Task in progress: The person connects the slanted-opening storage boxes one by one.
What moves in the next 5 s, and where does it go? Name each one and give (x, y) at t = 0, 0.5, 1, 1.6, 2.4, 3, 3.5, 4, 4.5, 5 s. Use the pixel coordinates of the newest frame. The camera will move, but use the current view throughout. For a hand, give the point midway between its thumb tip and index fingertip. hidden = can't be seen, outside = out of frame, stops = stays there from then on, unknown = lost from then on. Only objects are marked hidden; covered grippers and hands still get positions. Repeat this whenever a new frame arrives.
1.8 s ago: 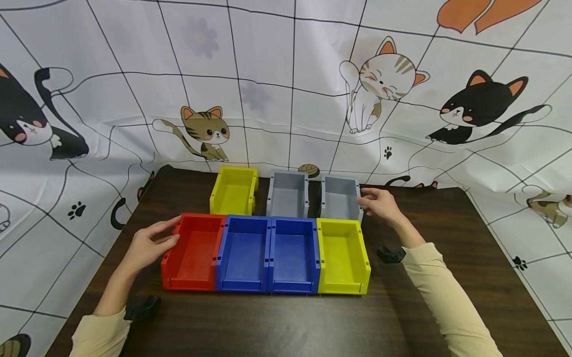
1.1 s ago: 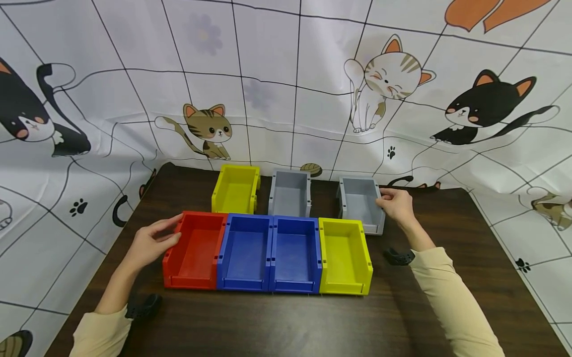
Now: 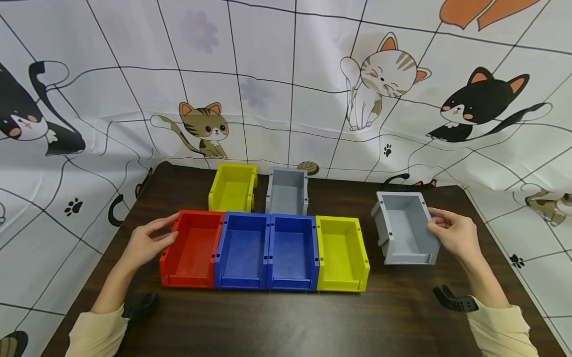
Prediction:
gray plastic storage box: (405, 228) (402, 244) (397, 246) (396, 248) (393, 251) (391, 254) (388, 256) (384, 258) (384, 258) (389, 258)
right hand: (426, 216) (422, 228) (416, 231) (413, 234) (361, 226) (357, 232) (355, 234) (352, 237) (352, 237) (354, 207)

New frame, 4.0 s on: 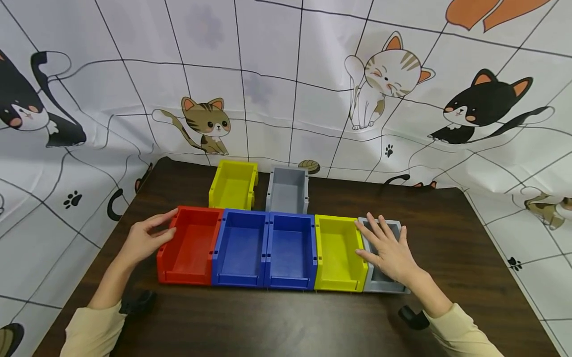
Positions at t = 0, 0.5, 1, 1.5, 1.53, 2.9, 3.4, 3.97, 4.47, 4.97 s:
gray plastic storage box: (288, 191) (288, 191) (288, 191) (288, 191) (288, 191) (287, 191) (296, 186) (323, 178) (357, 183) (389, 204)
right hand: (352, 236) (352, 237) (355, 207) (334, 183) (331, 182) (302, 178) (312, 171) (340, 160) (372, 166) (403, 185)

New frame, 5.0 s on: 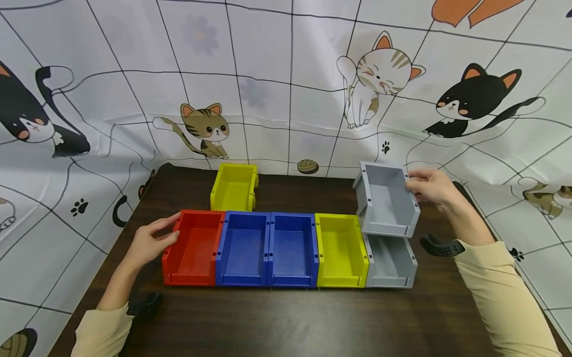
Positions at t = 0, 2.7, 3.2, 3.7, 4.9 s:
gray plastic storage box: (387, 199) hidden hidden (441, 244) (439, 245)

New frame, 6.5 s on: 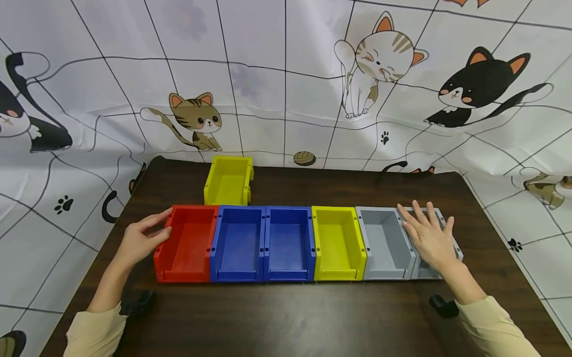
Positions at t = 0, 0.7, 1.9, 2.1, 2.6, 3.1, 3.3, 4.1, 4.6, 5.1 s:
yellow plastic storage box: (228, 181) (228, 181) (228, 181) (228, 181) (228, 181) (228, 181) (229, 181) (239, 180) (258, 164) (300, 161)

